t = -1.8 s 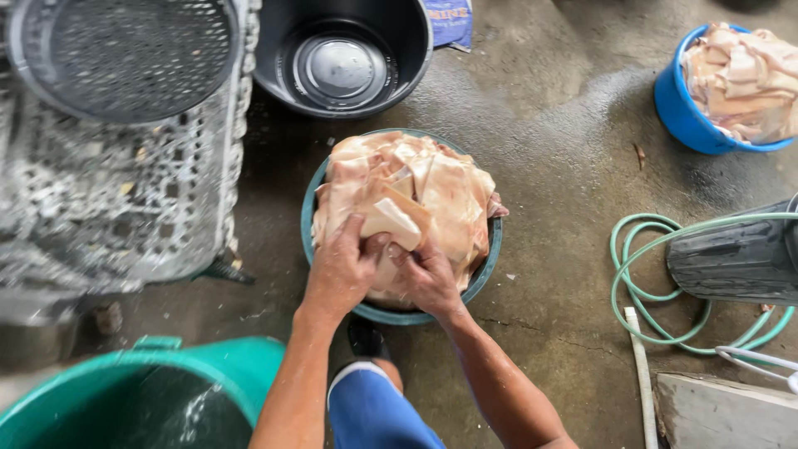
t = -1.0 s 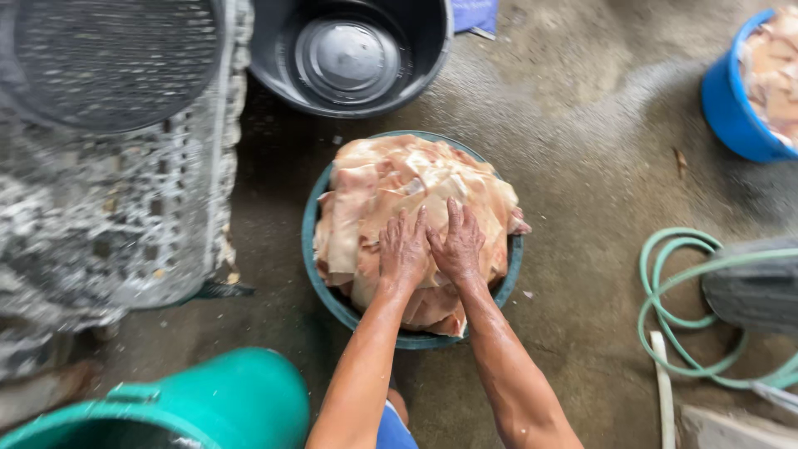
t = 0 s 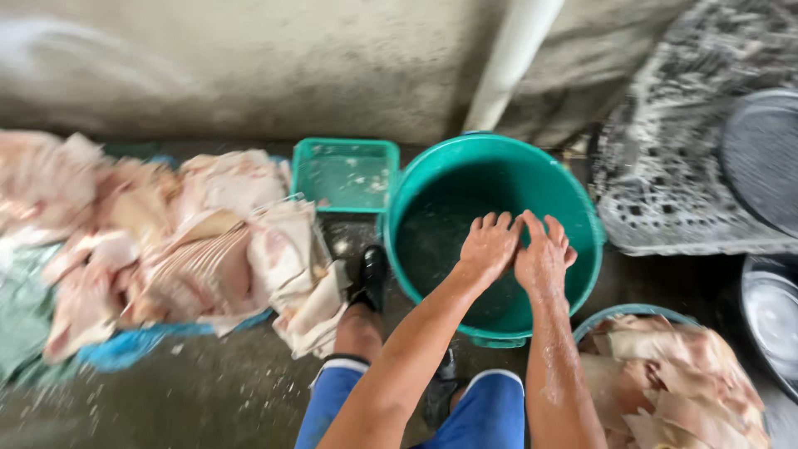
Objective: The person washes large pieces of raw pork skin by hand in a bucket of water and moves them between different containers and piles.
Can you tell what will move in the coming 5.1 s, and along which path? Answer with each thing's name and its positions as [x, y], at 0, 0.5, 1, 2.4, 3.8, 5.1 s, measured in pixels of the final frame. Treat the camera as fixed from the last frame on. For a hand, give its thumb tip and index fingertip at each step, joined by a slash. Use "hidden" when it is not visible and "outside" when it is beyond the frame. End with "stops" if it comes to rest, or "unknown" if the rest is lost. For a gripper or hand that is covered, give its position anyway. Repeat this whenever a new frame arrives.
stack of pork skin sheets: [27, 175] [27, 175] [27, 175] [27, 175] outside outside
left hand: [511, 247]/[520, 219] [416, 216]/[408, 170] [250, 180]/[218, 147] outside outside/[9, 262] outside/[14, 281]
right hand: [518, 247]/[527, 215] [442, 209]/[467, 168] [267, 172]/[274, 127] outside outside/[7, 217] [28, 229]/[32, 232]

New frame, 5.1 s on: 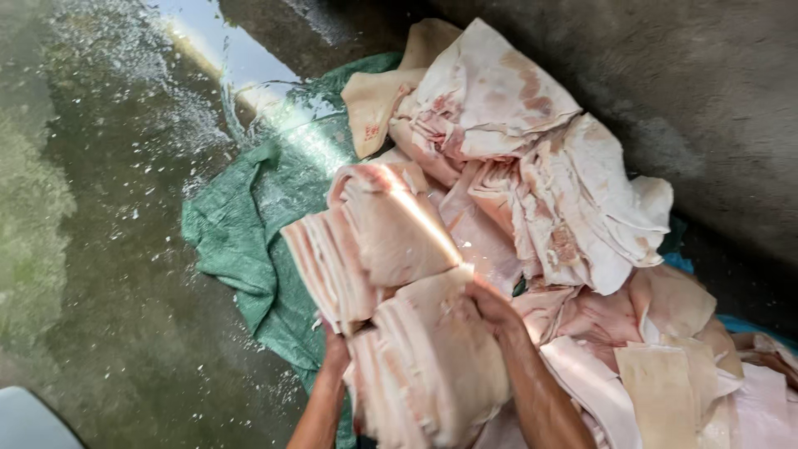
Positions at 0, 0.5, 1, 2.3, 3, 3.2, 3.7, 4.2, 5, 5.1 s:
stack of pork skin sheets: [401, 299] [400, 293] [402, 315] outside hidden hidden hidden hidden outside outside
left hand: [340, 306]/[364, 297] [346, 323]/[351, 315] [354, 363]/[361, 344] outside unknown
right hand: [464, 284]/[451, 277] [467, 268]/[439, 273] [471, 313]/[439, 315] unknown

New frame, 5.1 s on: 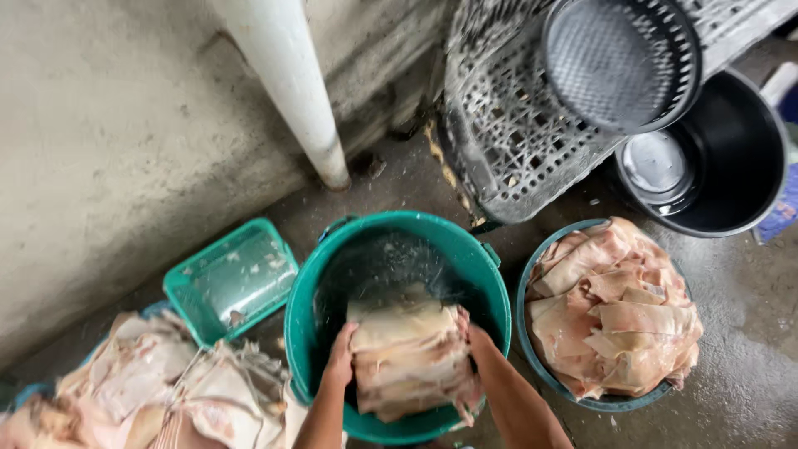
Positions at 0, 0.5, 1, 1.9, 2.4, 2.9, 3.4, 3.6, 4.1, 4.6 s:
stack of pork skin sheets: [409, 355] [393, 333] [392, 337] [394, 331] [391, 332] [396, 339] [391, 339] [390, 332] [384, 318] [388, 327]
left hand: [354, 325]/[368, 327] [382, 363]/[390, 327] [390, 360]/[396, 324] [396, 344]/[388, 321] [390, 333]/[386, 315] [388, 331]/[388, 318] [390, 325]/[387, 312] [388, 324]/[388, 312] [383, 323]/[381, 309] [384, 316]/[383, 304]
right hand: [442, 303]/[433, 312] [410, 364]/[441, 328] [417, 356]/[424, 335] [400, 352]/[396, 323] [403, 341]/[397, 316] [398, 343]/[391, 321] [400, 340]/[391, 317] [404, 341]/[392, 317] [402, 334]/[393, 316] [401, 336]/[391, 308]

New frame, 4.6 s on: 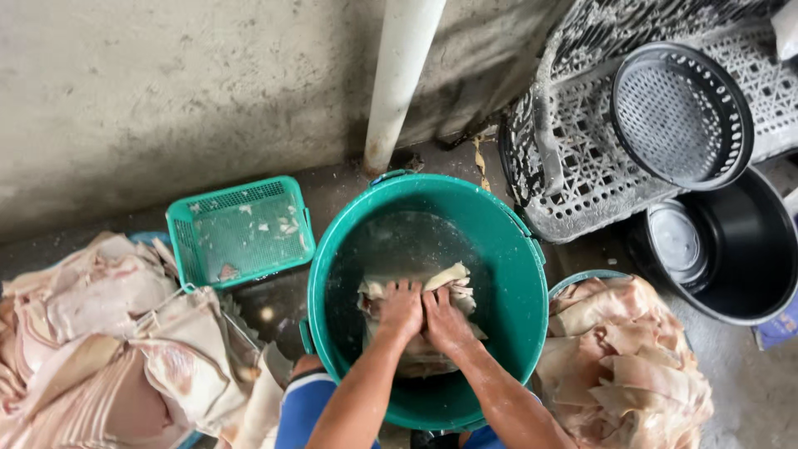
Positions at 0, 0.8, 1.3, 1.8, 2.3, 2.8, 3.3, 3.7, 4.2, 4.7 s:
stack of pork skin sheets: [418, 314] [423, 321] [415, 325] [416, 335] [423, 329] [403, 326] [415, 310] [415, 266] [423, 243] [414, 251]
left hand: [417, 301]/[417, 289] [421, 282]/[390, 281] [398, 285]/[383, 288] [386, 284]/[376, 281] [395, 283]/[389, 281] [434, 343]/[399, 284] [404, 342]/[429, 301] [398, 284]/[405, 250] [405, 240]/[399, 215] [389, 237]/[388, 217]
right hand: [429, 327]/[428, 294] [446, 251]/[450, 262] [426, 250]/[428, 260] [433, 273]/[434, 278] [437, 280]/[436, 284] [420, 275]/[414, 275] [467, 287]/[461, 291] [456, 281]/[443, 284] [439, 277]/[463, 266] [421, 299]/[416, 286]

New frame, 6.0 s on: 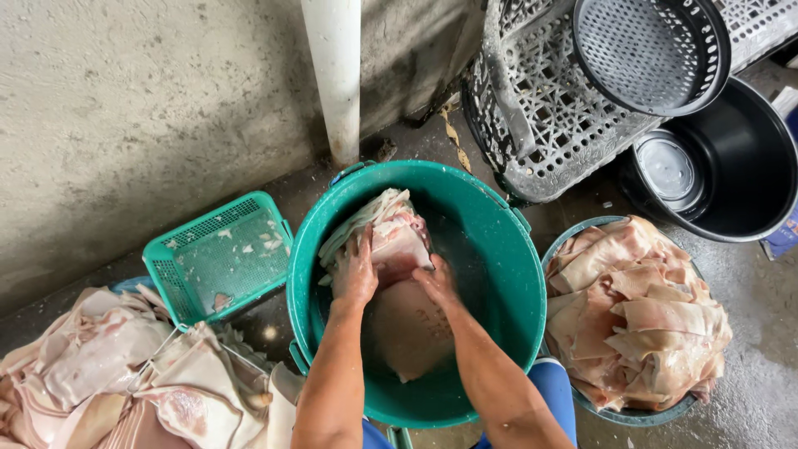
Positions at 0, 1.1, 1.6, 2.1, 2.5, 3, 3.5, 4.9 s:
stack of pork skin sheets: [380, 237] [374, 236] [362, 233] [370, 228] [369, 229] [375, 231] [377, 234] [347, 251]
pork skin sheet with pink underside: [399, 253] [396, 256] [387, 250] [394, 250] [395, 251] [401, 255] [407, 258] [393, 283]
left hand: [378, 269]/[367, 225] [370, 274]/[345, 268] [372, 267]/[348, 264] [367, 274]/[358, 266] [374, 279]/[363, 263] [374, 281]/[375, 255] [385, 270]/[385, 273] [391, 266]/[398, 260]
right hand: [413, 272]/[424, 260] [387, 301]/[387, 295] [407, 254]/[421, 236] [416, 257]/[423, 239] [423, 250]/[420, 241] [432, 254]/[429, 254] [432, 251]/[431, 254] [395, 280]/[387, 259]

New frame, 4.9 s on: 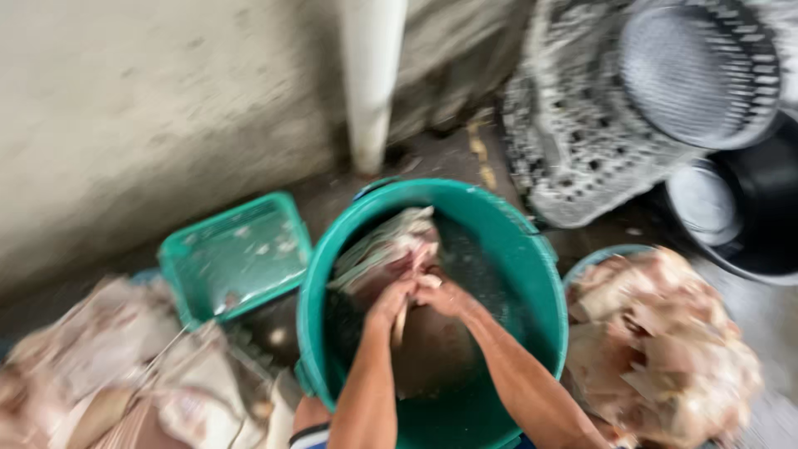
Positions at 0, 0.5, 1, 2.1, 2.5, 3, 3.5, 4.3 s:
stack of pork skin sheets: [387, 252] [408, 248] stops
pork skin sheet with red stamp: [431, 352] [431, 352] [431, 352] [431, 352] [431, 352] hidden hidden [444, 309]
pork skin sheet with pink underside: [414, 284] [418, 351] [435, 334] [441, 317] [415, 283] [404, 327] [416, 328] [491, 300]
left hand: [416, 267]/[423, 263] [438, 338]/[433, 341] [424, 298]/[420, 295] [409, 301]/[407, 304] [410, 273]/[417, 271] [397, 280]/[404, 276] [377, 304]/[375, 303] [407, 288]/[413, 300]
right hand: [416, 282]/[411, 259] [427, 353]/[423, 348] [463, 283]/[466, 282] [445, 274]/[439, 269] [415, 284]/[417, 257] [426, 375]/[424, 366] [429, 332]/[429, 326] [487, 271]/[492, 257]

